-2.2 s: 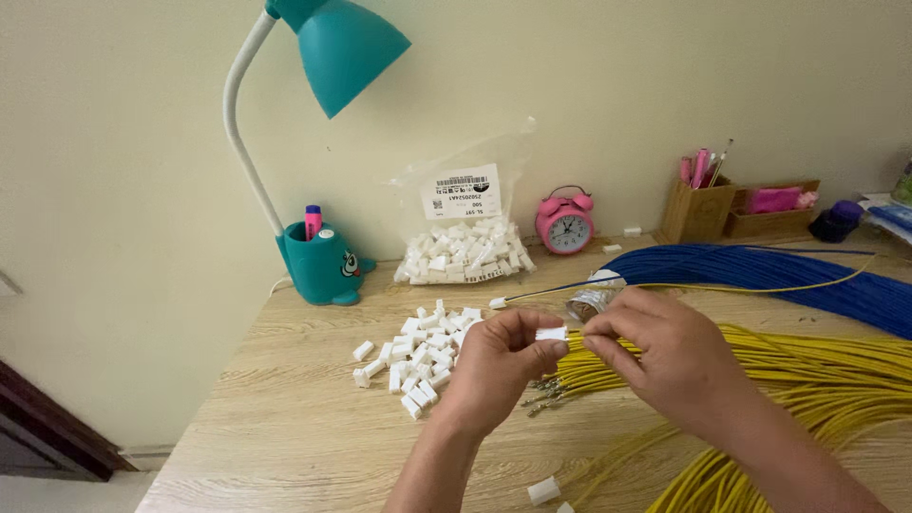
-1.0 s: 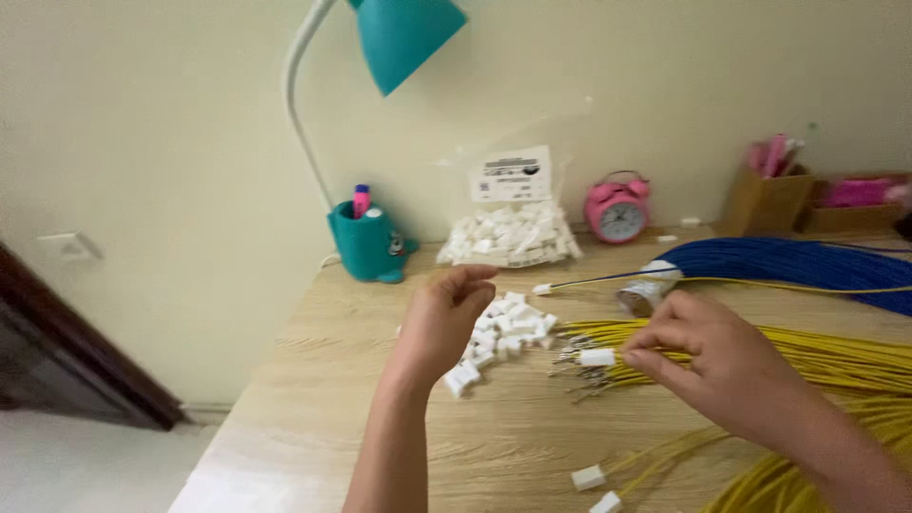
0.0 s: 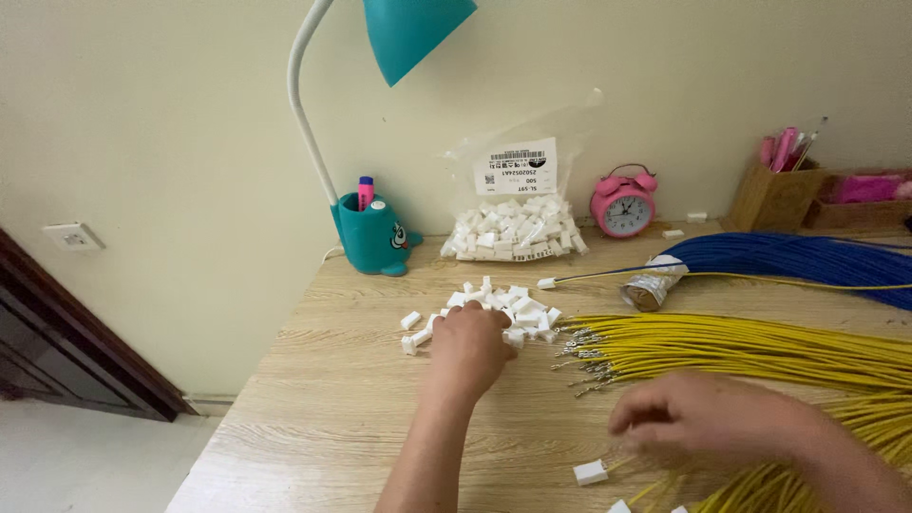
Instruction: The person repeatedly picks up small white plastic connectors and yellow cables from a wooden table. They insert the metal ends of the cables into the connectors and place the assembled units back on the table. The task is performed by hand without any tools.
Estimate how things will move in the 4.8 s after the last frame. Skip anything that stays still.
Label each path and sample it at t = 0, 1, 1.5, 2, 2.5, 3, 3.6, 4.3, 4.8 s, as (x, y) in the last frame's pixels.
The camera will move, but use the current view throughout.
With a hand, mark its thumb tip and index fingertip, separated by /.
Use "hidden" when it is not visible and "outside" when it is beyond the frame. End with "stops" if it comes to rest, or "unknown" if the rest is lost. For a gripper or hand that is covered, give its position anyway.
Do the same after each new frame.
white plastic connector: hidden (548, 291) (553, 291) (556, 290) (562, 297) (565, 299) (581, 311) (605, 330) (609, 334)
yellow cable with metal end: hidden hidden hidden hidden hidden (657, 369) (643, 350) (653, 342) (648, 342)
left hand: (511, 352)/(506, 326) (538, 295)/(549, 275) (544, 289)/(554, 274) (546, 288)/(554, 273) (557, 294)/(566, 280) (557, 297)/(566, 284) (572, 308)/(582, 299) (600, 329)/(604, 318) (604, 334)/(606, 324)
right hand: (627, 441)/(615, 440) (667, 390)/(654, 377) (648, 371)/(639, 367) (650, 367)/(656, 362) (639, 369)/(644, 370) (674, 376)/(659, 373) (641, 354)/(643, 357) (656, 345)/(647, 341) (651, 347)/(649, 345)

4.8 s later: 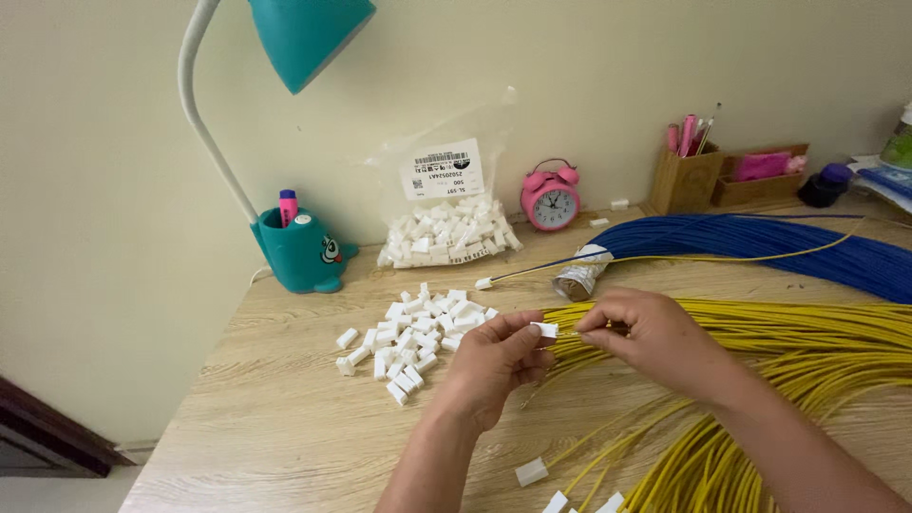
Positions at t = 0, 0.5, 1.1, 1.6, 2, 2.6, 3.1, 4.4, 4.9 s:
white plastic connector: (544, 329) (556, 329) (559, 334) (564, 333) (570, 372) (597, 452) stops
yellow cable with metal end: (581, 332) (582, 332) (579, 336) (584, 339) (595, 368) (624, 424) stops
yellow cable with metal end: hidden hidden hidden hidden (555, 390) (563, 393) (568, 403) (595, 315) (594, 319)
left hand: (537, 330)/(539, 320) (554, 332)/(549, 324) (557, 333)/(553, 328) (566, 336)/(559, 333) (490, 313)/(491, 302) (439, 342)/(446, 331) (471, 338)/(469, 320) (539, 345)/(536, 317) (542, 346)/(543, 318)
right hand: (583, 338)/(581, 336) (583, 335)/(583, 335) (579, 340)/(579, 335) (581, 343)/(589, 337) (591, 377)/(580, 378) (578, 393)/(571, 389) (574, 403)/(574, 395) (603, 317)/(599, 313) (602, 320)/(598, 317)

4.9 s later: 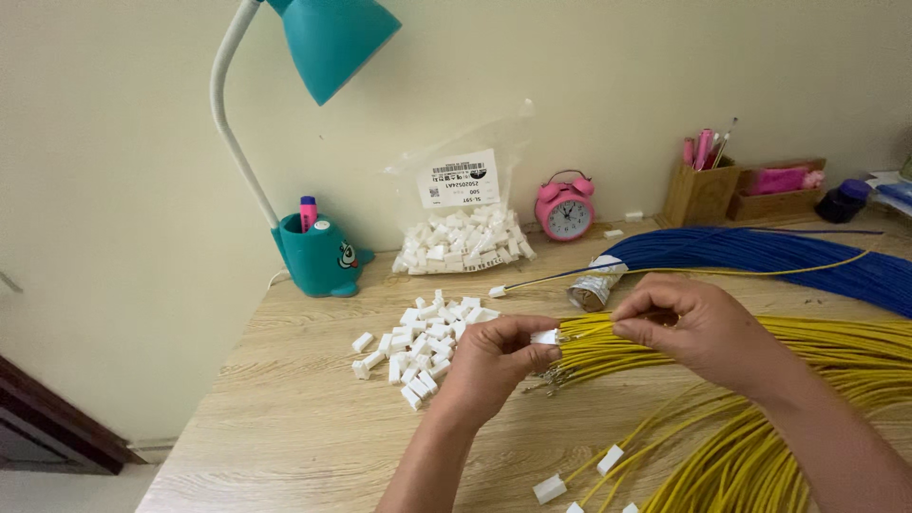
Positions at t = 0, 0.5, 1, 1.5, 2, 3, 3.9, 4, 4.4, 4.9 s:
white plastic connector: (544, 338) (546, 339) (555, 344) (557, 341) (565, 459) stops
white plastic connector: hidden hidden hidden hidden hidden hidden (534, 342) (534, 340) (548, 338) (555, 340)
yellow cable with metal end: (610, 328) (605, 332) (591, 340) (585, 342) (604, 446) (588, 428) stops
yellow cable with metal end: hidden hidden hidden hidden hidden (598, 364) (600, 355) (604, 345) stops
left hand: (557, 353)/(559, 326) (559, 351)/(559, 331) (569, 354)/(567, 339) (572, 352)/(571, 340) (456, 338)/(471, 332) (461, 328)/(470, 297) (526, 326)/(520, 327) (527, 328)/(519, 325) (548, 337)/(542, 324) (556, 343)/(552, 326)
right hand: (618, 329)/(614, 326) (610, 333)/(611, 332) (592, 341)/(594, 341) (585, 345)/(588, 346) (598, 413)/(584, 424) (595, 357)/(602, 360) (599, 356)/(603, 357) (604, 347)/(608, 347) (611, 345)/(608, 342) (612, 343)/(612, 345)

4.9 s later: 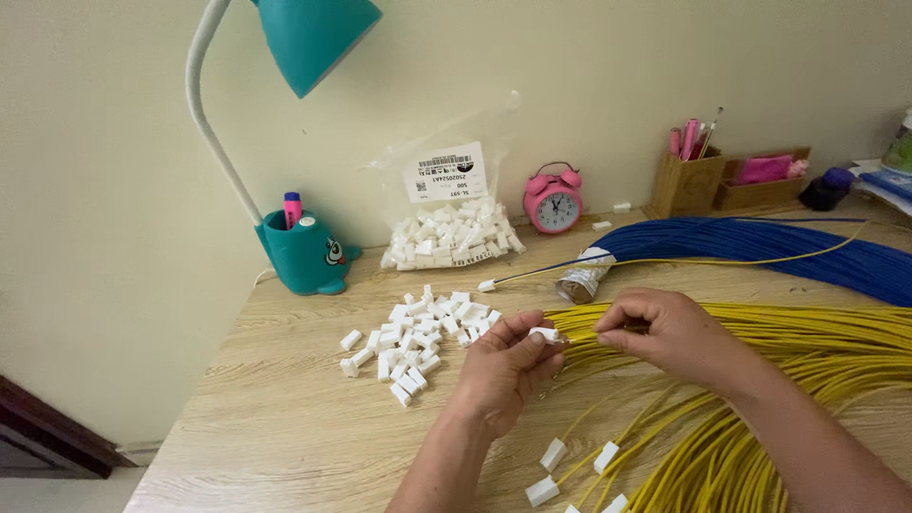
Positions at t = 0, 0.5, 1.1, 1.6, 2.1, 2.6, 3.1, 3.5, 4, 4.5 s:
white plastic connector: (544, 335) (543, 335) (544, 335) (545, 336) (554, 340) (553, 338) (560, 340) (581, 447) stops
yellow cable with metal end: (598, 336) (598, 335) (597, 336) (597, 335) (586, 341) (582, 339) (582, 342) (611, 421) stops
left hand: (545, 339)/(541, 322) (545, 338)/(540, 321) (547, 340)/(540, 325) (551, 340)/(546, 324) (560, 341)/(557, 330) (558, 340)/(557, 328) (567, 345)/(563, 332) (473, 354)/(477, 335) (409, 402)/(411, 376) (438, 378)/(436, 361)
right hand: (601, 338)/(601, 339) (601, 336)/(603, 340) (599, 337)/(605, 340) (599, 334)/(605, 338) (587, 341)/(586, 339) (582, 338)/(584, 339) (581, 342)/(580, 345) (595, 376)/(592, 371) (583, 379)/(594, 379) (585, 358)/(588, 355)

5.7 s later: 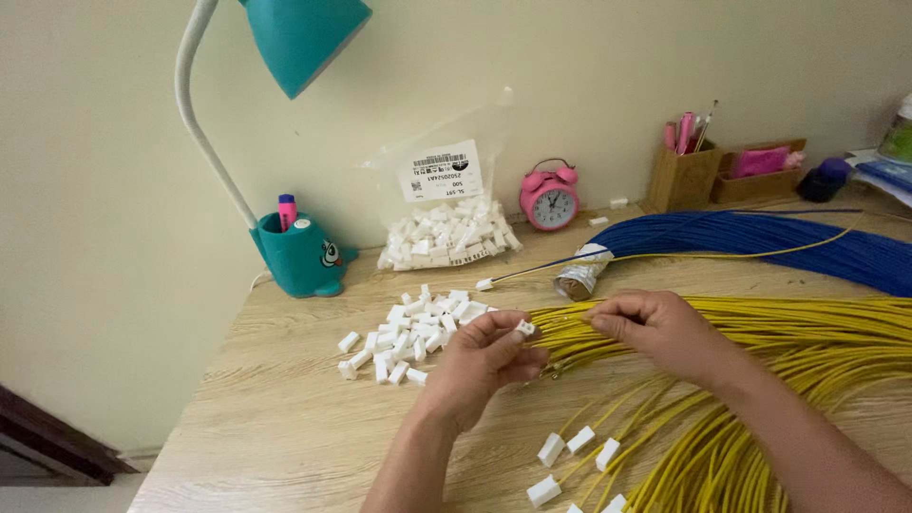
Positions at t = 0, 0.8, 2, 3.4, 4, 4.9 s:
white plastic connector: (524, 329) (537, 331) (550, 340) (562, 427) stops
yellow cable with metal end: (589, 319) (590, 326) (583, 336) (600, 402) stops
yellow cable with metal end: hidden hidden hidden (599, 375) (609, 352) (603, 356)
left hand: (522, 335)/(524, 322) (532, 335)/(535, 324) (550, 340)/(554, 332) (548, 428)/(557, 425) (419, 382)/(424, 359) (476, 325)/(476, 316)
right hand: (595, 323)/(587, 327) (595, 326)/(593, 331) (587, 337)/(590, 339) (603, 377)/(606, 376) (611, 346)/(612, 353) (603, 357)/(606, 364)

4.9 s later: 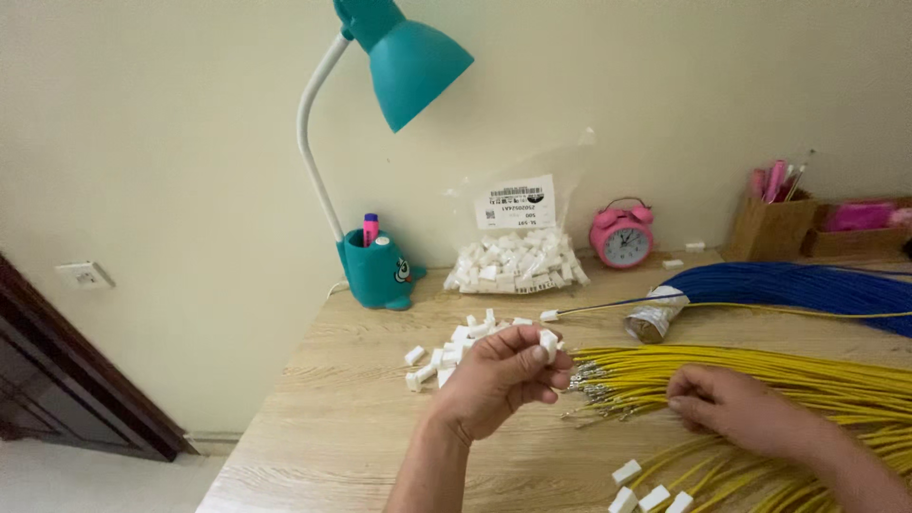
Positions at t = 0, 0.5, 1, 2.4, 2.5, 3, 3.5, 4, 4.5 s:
white plastic connector: (549, 343) (565, 350) (598, 376) (639, 387) (635, 386) (634, 382) (634, 381) (640, 390) (637, 461)
yellow cable with metal end: (671, 403) (669, 403) (674, 388) (663, 388) (658, 386) (650, 382) (650, 383) (651, 392) (670, 448)
left hand: (547, 354)/(547, 345) (561, 359)/(569, 350) (592, 382)/(604, 373) (629, 387)/(635, 383) (626, 385)/(631, 381) (624, 385)/(626, 379) (624, 383)/(626, 376) (632, 393)/(632, 388) (587, 422)/(592, 424)
right hand: (671, 405)/(674, 412) (672, 407)/(674, 414) (680, 390)/(671, 392) (667, 391)/(665, 389) (663, 388)/(657, 386) (656, 384)/(651, 381) (656, 384)/(654, 384) (651, 394)/(649, 397) (669, 407)/(667, 409)

